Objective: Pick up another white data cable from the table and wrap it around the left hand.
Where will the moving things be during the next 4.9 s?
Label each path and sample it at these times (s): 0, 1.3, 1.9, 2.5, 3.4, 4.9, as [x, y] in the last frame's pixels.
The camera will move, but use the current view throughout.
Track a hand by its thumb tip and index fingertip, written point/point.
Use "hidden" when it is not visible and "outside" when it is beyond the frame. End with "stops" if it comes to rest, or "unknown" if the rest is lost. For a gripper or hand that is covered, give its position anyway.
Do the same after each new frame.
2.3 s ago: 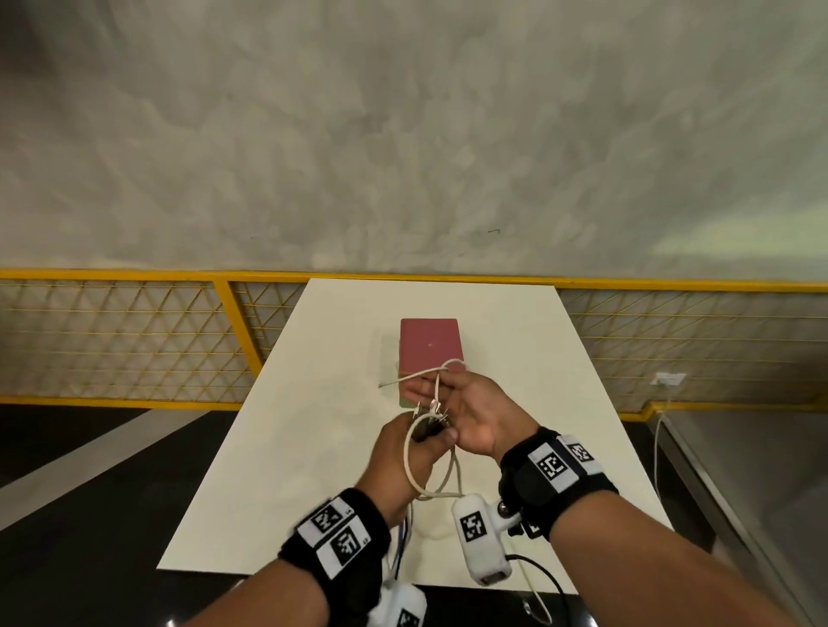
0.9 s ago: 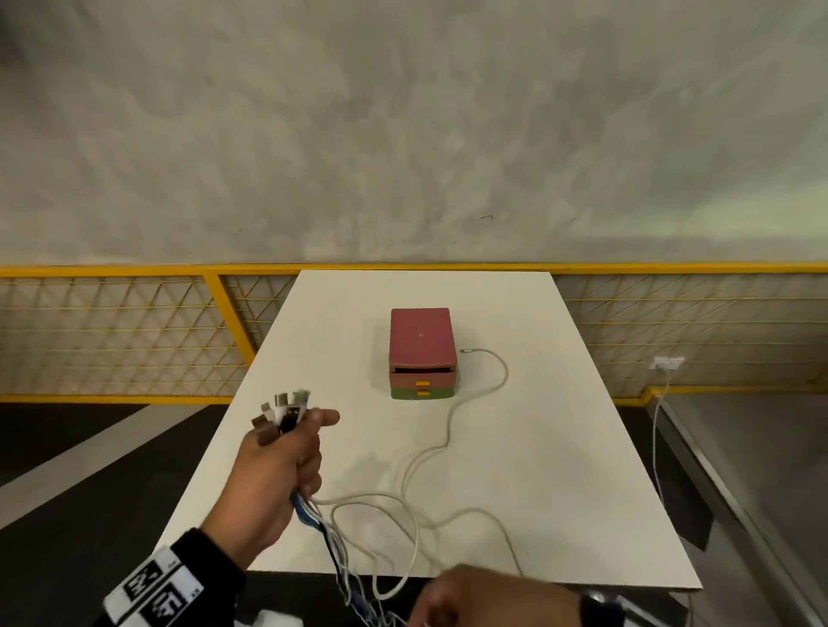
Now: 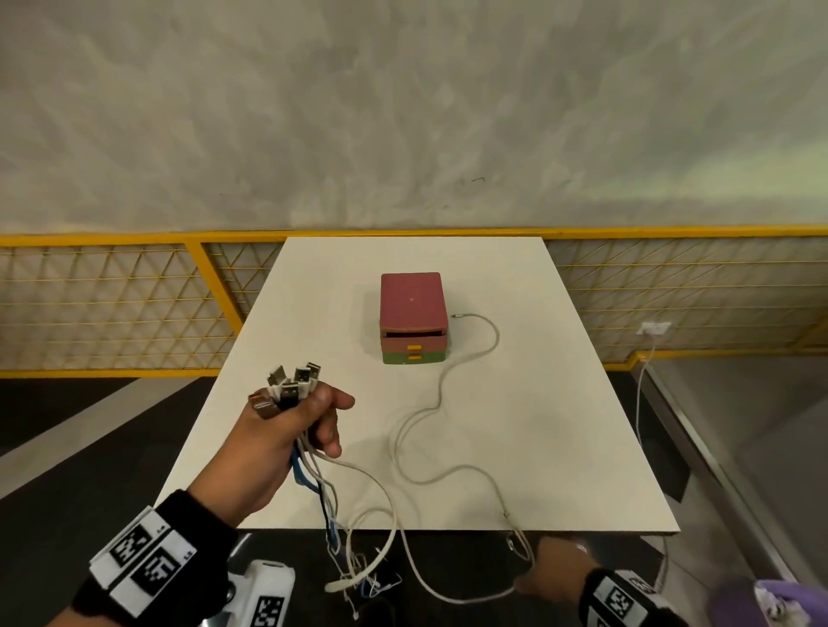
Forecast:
bundle of white, blue and black cables: [300, 440] [331, 491] [354, 470] [402, 453] [419, 514] [374, 442]
white data cable: [414, 446] [406, 442] [424, 412] [464, 389] [457, 432] [424, 479]
left hand: [325, 392]/[347, 401] [365, 446]/[381, 451] [390, 425]/[403, 425] [417, 388]/[449, 415] [437, 513]/[429, 504] [416, 426]/[413, 420]
right hand: [512, 585]/[527, 564] [496, 570]/[503, 585] [476, 531]/[456, 527] [471, 389]/[468, 376] [433, 405]/[431, 406] [426, 406]/[408, 403]

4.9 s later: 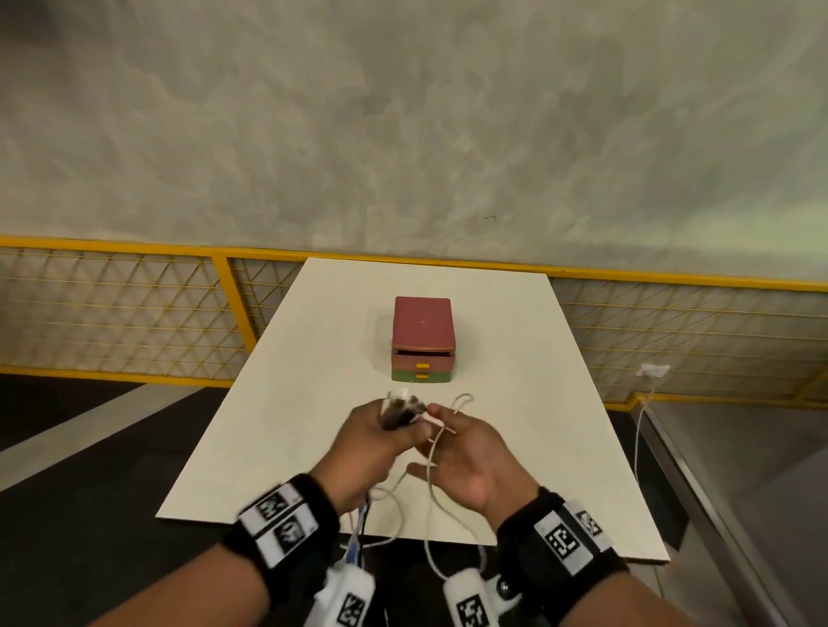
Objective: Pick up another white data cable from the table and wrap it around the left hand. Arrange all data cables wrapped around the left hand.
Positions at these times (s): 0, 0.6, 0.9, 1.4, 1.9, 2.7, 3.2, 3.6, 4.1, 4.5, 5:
bundle of white, blue and black cables: [388, 440] [382, 558] [362, 461] [436, 385] [426, 394] [455, 473] [412, 414] [441, 406] [401, 399] [451, 419] [435, 401]
white data cable: [431, 478] [480, 495] [438, 568] [494, 544] hidden hidden hidden hidden hidden hidden hidden
left hand: [427, 428]/[424, 422] [406, 576]/[403, 561] [405, 427]/[390, 422] [477, 341]/[474, 350] [465, 338]/[498, 378] [473, 491]/[477, 547] [440, 350]/[469, 384] [461, 344]/[477, 331] [472, 340]/[520, 360] [463, 435]/[468, 429] [458, 356]/[475, 354]
right hand: [436, 413]/[420, 408] [480, 397]/[474, 402] [473, 557]/[463, 568] [414, 421]/[413, 398] [417, 430]/[419, 446] [447, 469]/[460, 472] [436, 404]/[415, 388] [450, 422]/[434, 387] [438, 503]/[432, 513] [454, 430]/[478, 443] [440, 442]/[420, 387]

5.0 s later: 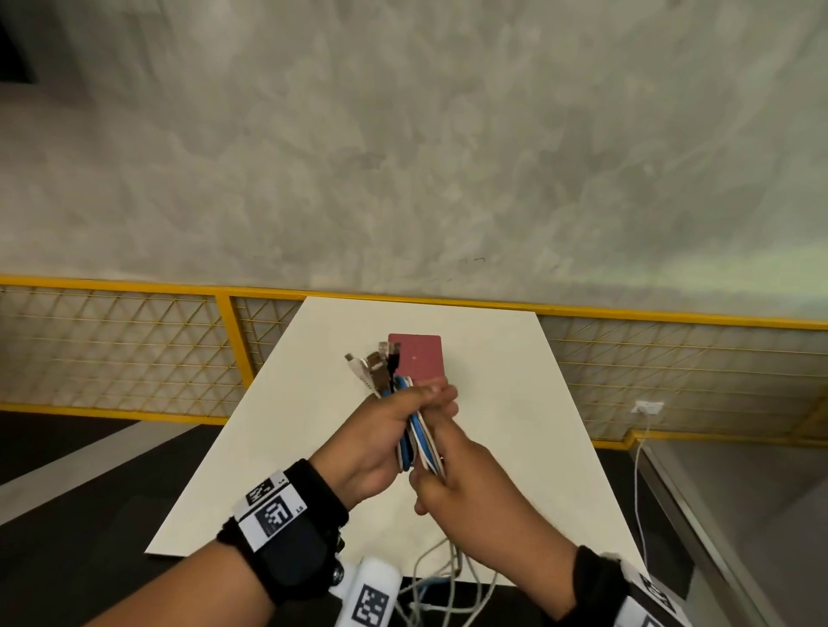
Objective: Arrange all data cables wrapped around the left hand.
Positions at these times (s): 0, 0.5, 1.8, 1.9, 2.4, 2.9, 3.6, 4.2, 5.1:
bundle of white, blue and black cables: [414, 429] [399, 426] [395, 410] [392, 402] [432, 429] [434, 457] [441, 440] [438, 460] [445, 434]
left hand: [436, 388]/[452, 386] [440, 370]/[463, 392] [409, 370]/[413, 360] [398, 364]/[399, 358] [452, 431]/[448, 430] [437, 442]/[454, 438] [451, 437]/[465, 407] [449, 452]/[405, 362] [449, 409]/[456, 399]
right hand: [417, 466]/[399, 416] [406, 543]/[412, 546] [416, 471]/[415, 416] [434, 449]/[441, 419] [433, 438]/[411, 429] [469, 370]/[419, 443] [440, 437]/[436, 404] [441, 455]/[428, 425] [444, 401]/[424, 394]

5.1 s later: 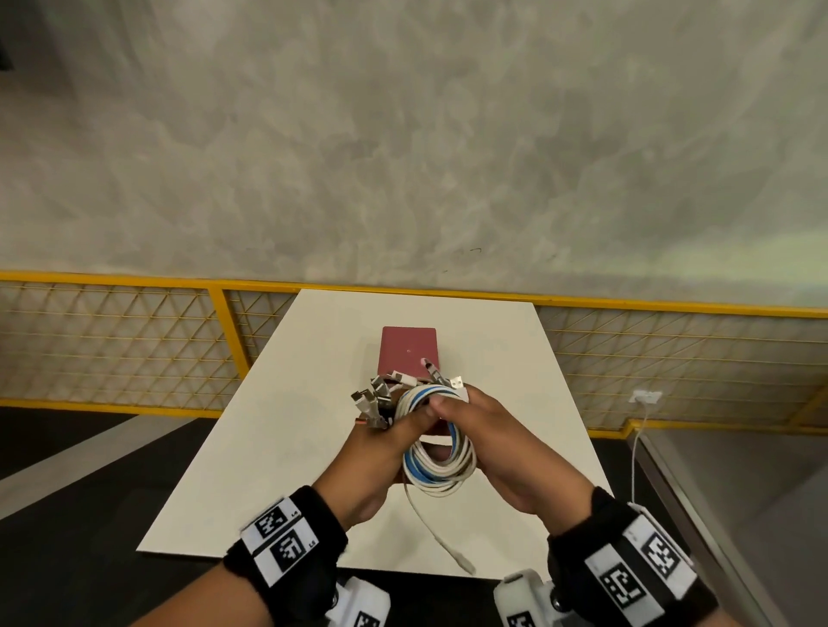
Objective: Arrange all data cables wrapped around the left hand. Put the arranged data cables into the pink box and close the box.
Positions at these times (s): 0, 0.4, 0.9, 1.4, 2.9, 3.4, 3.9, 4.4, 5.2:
bundle of white, blue and black cables: [433, 433] [410, 461] [399, 424] [394, 408] [395, 436] [374, 412] [375, 410] [374, 416] [406, 401]
left hand: [438, 407]/[445, 396] [416, 423]/[431, 416] [404, 406]/[430, 390] [396, 388]/[413, 380] [403, 415]/[410, 411] [375, 395]/[386, 397] [377, 394]/[388, 397] [378, 400]/[388, 402] [425, 391]/[425, 395]
right hand: [432, 399]/[412, 392] [417, 399]/[414, 367] [399, 372]/[429, 345] [446, 390]/[469, 378] [404, 389]/[375, 424] [399, 377]/[393, 398] [398, 388]/[394, 392] [402, 424]/[392, 429] [422, 385]/[408, 379]

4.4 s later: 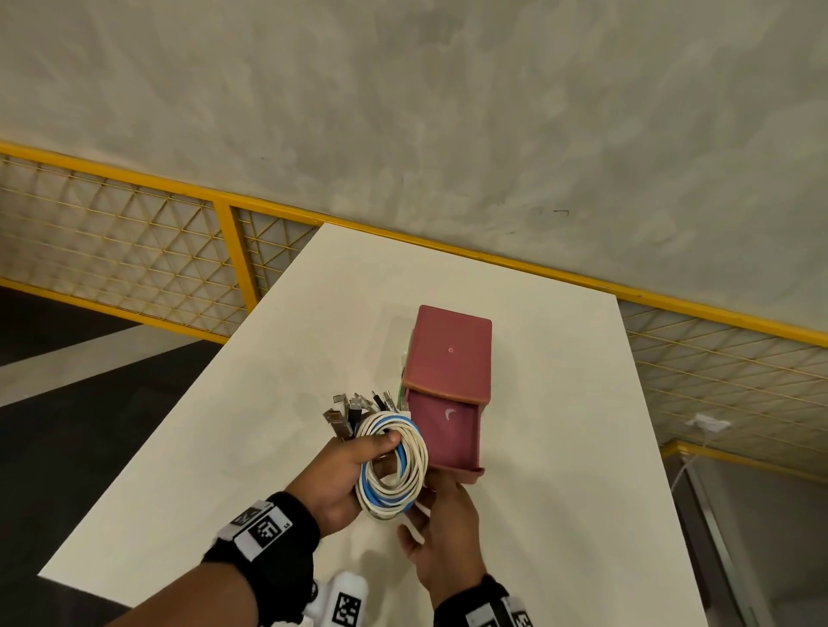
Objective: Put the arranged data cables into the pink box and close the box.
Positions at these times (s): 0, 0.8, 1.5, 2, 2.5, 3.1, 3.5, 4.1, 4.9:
bundle of white, blue and black cables: [388, 460] [439, 448] [440, 453] [438, 444] [435, 445] [438, 438] [439, 434] [441, 430] [442, 405]
pink box drawer with yellow handle: [445, 446] [442, 455] [438, 466] [438, 466] [438, 466] [438, 466] [438, 466] [438, 466] [439, 426]
left hand: [397, 440]/[411, 437] [472, 440]/[469, 438] [446, 410]/[416, 384] [428, 386]/[428, 384] [416, 413]/[432, 405] [429, 422]/[430, 404] [424, 421]/[426, 413] [399, 460]/[430, 426] [424, 448]/[421, 372]
right hand: [427, 471]/[411, 473] [468, 429]/[449, 415] [470, 441]/[459, 449] [461, 417]/[462, 412] [462, 421]/[461, 421] [466, 412]/[465, 407] [440, 426]/[453, 411] [452, 488]/[463, 421] [452, 454]/[475, 400]

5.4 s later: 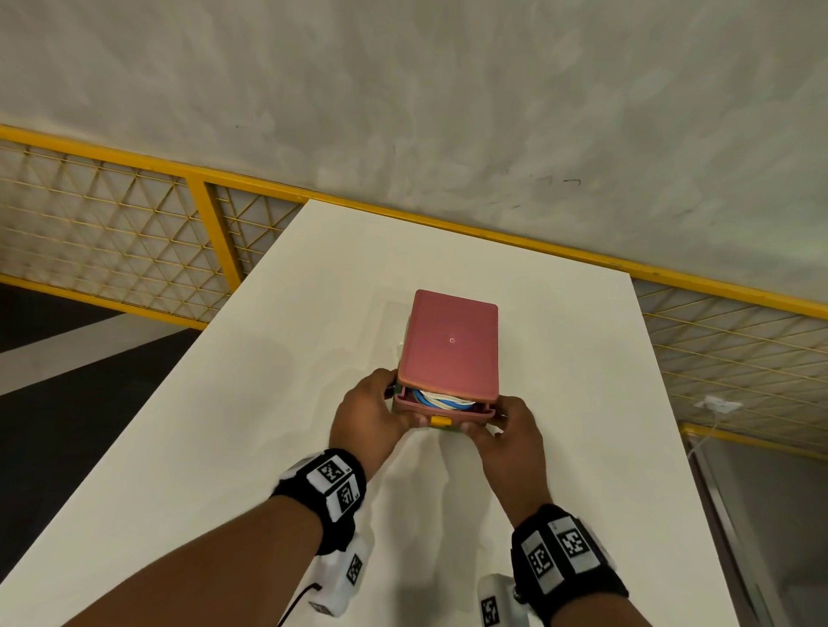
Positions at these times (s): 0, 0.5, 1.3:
left hand: [426, 419]/[408, 381] [441, 386]/[417, 374] [436, 429]/[431, 371]
right hand: [466, 425]/[483, 402] [466, 396]/[480, 393] [459, 433]/[474, 391]

